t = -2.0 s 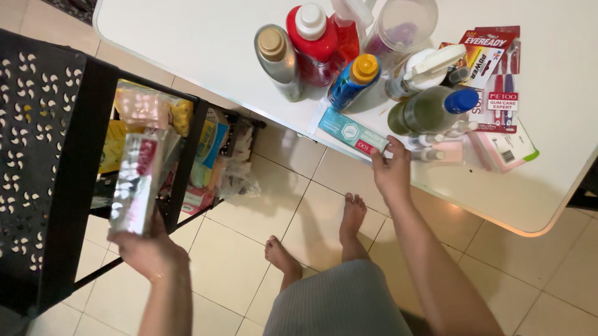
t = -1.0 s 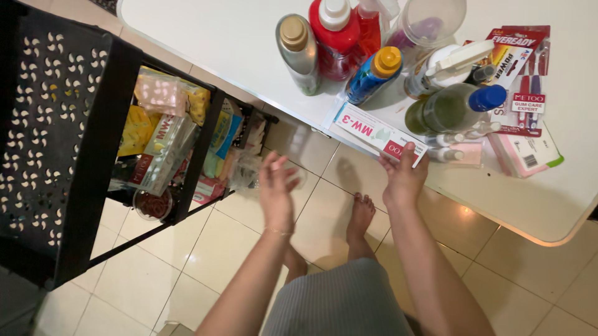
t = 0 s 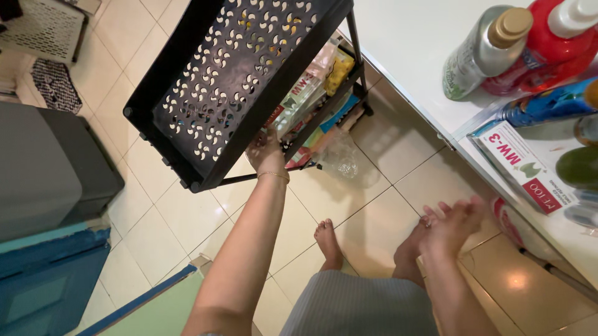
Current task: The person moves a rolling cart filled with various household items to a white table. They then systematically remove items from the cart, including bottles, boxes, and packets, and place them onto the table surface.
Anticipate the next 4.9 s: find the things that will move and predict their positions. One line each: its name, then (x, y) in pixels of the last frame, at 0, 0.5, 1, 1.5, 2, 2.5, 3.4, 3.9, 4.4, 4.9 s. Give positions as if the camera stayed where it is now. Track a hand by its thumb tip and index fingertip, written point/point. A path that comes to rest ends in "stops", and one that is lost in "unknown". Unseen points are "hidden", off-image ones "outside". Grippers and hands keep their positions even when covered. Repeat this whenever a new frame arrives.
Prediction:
white MW-3 toothpaste box: (292, 101) (289, 104) (439, 175) (549, 155) (554, 152) (554, 152) (554, 152) hidden hidden hidden
white MW-3 toothpaste box: hidden hidden (286, 108) (286, 108) (288, 114) (288, 108) (439, 179) (594, 138) (585, 145) (585, 145)
left hand: (271, 123)/(267, 129) (274, 130)/(259, 135) (377, 180)/(359, 165) (371, 152)/(345, 136) (284, 132)/(266, 130) (268, 115)/(261, 124) (381, 172)/(375, 158) (528, 128)/(509, 95) (454, 136)/(433, 108) (330, 89)/(299, 76)
right hand: (461, 204)/(472, 198) (443, 201)/(452, 194) (482, 187)/(466, 169) (566, 188)/(571, 191) (556, 195)/(576, 195) (501, 207)/(530, 205) (484, 192)/(483, 176) (591, 171)/outside (555, 194)/outside (471, 189)/(541, 163)

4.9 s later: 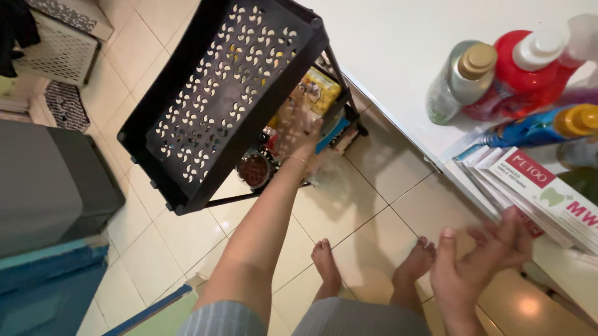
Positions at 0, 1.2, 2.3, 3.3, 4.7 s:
small pink packet: (299, 110) (384, 156) (589, 240) outside outside
small pink packet: hidden (304, 112) hidden (307, 132) outside
left hand: (321, 121)/(292, 107) (373, 162)/(359, 143) (375, 173)/(365, 161) (321, 130)/(311, 126) (416, 204)/(410, 192)
right hand: (452, 232)/(516, 213) (389, 162)/(387, 151) (590, 249)/outside (505, 261)/(521, 257) (564, 272)/(567, 268)

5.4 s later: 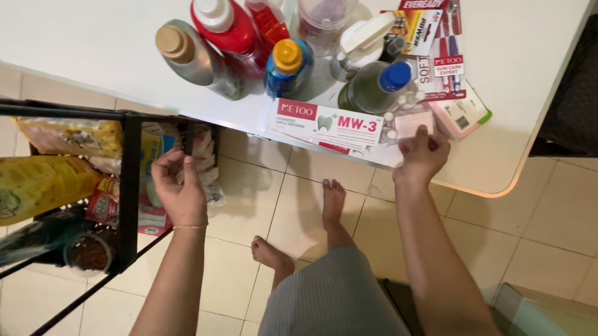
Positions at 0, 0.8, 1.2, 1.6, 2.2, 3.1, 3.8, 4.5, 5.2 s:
small pink packet: (414, 125) (406, 151) (406, 151) (406, 151) (406, 151) (406, 151) (406, 151) hidden hidden
small pink packet: hidden hidden hidden hidden (109, 169) (284, 204) (415, 153) (430, 131) (432, 127)
left hand: (190, 160)/(178, 156) (134, 172)/(121, 163) (134, 170)/(139, 163) (134, 172)/(139, 165) (120, 171)/(120, 165) (278, 233)/(277, 225) (302, 218)/(297, 197) (268, 228)/(260, 210) (143, 172)/(128, 171)
right hand: (423, 129)/(428, 133) (444, 151)/(443, 156) (444, 161)/(442, 167) (433, 172)/(446, 172) (403, 185)/(418, 178) (303, 196)/(295, 183) (420, 158)/(428, 153) (434, 144)/(435, 149) (433, 157)/(434, 161)

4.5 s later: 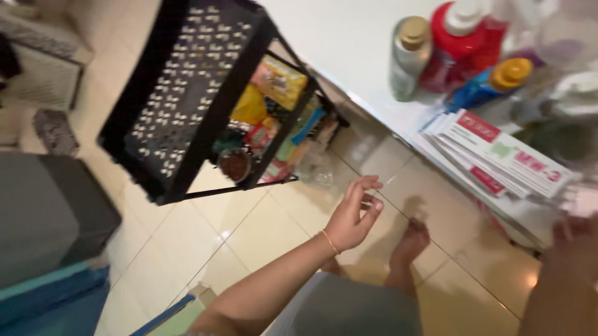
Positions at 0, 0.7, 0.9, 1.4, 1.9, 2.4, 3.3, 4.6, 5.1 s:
small pink packet: (583, 199) (591, 195) (593, 194) outside stops
yellow cartoon wipes pack: (278, 81) (278, 81) (278, 81) (281, 68) (273, 76) (304, 108) (489, 205) outside outside
left hand: (378, 205)/(377, 186) (292, 116)/(280, 111) (296, 87)/(271, 91) (299, 71)/(259, 81) (283, 71)/(259, 89) (284, 138)/(307, 123) (399, 212)/(450, 219) (447, 193)/(460, 193) (317, 93)/(309, 90)
right hand: (582, 215)/(580, 220) (578, 226)/(576, 231) (585, 225)/(583, 230) (590, 227)/(595, 233) (579, 222)/(592, 230) (518, 214)/(535, 216) (486, 211)/(483, 189) outside (587, 243)/outside

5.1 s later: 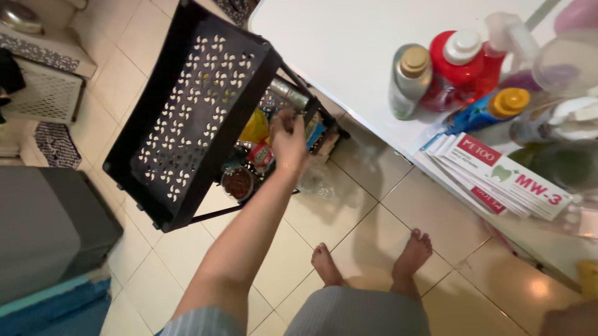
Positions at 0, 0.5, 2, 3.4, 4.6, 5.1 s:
small silver can: (290, 92) (289, 94) (478, 246) (570, 266) (565, 265) (565, 265)
yellow dish soap refill pouch: (255, 127) (255, 127) (255, 127) (255, 127) (275, 118) (291, 123)
left hand: (301, 119)/(294, 115) (305, 94)/(278, 102) (442, 268)/(433, 236) (282, 165)/(255, 159) (271, 137)/(266, 124) (294, 150)/(299, 131)
right hand: (571, 274)/outside (545, 272)/(584, 284) (456, 239)/(462, 226) (569, 258)/(584, 261) (461, 266)/(476, 259) (443, 265)/(457, 253)

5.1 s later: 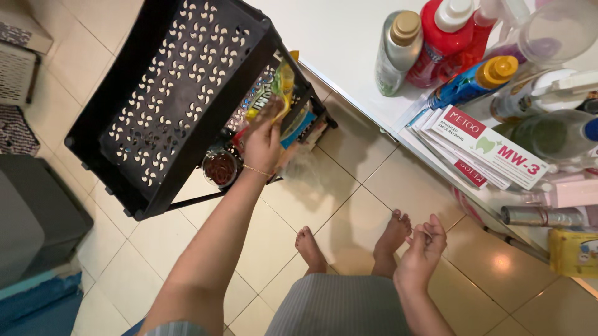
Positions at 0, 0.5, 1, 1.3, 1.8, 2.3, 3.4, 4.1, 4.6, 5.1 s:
yellow dish soap refill pouch: (271, 91) (280, 96) (277, 106) (268, 113) (273, 123) (281, 148) (503, 223) outside outside hidden
black tiered rolling cart: (176, 98) (176, 98) (181, 95) (173, 102) (195, 106) (219, 116) stops
left hand: (275, 121)/(279, 101) (288, 127)/(294, 106) (276, 131)/(278, 115) (252, 125)/(258, 134) (261, 134)/(263, 139) (258, 176)/(265, 166) (479, 207)/(490, 192) (551, 252)/(575, 216) (529, 242)/(545, 206) (423, 231)/(428, 202)
right hand: (420, 229)/(432, 217) (421, 229)/(432, 219) (425, 230)/(436, 219) (394, 199)/(404, 182) (294, 116)/(299, 98) (313, 148)/(308, 121) (519, 244)/(503, 234) outside outside outside

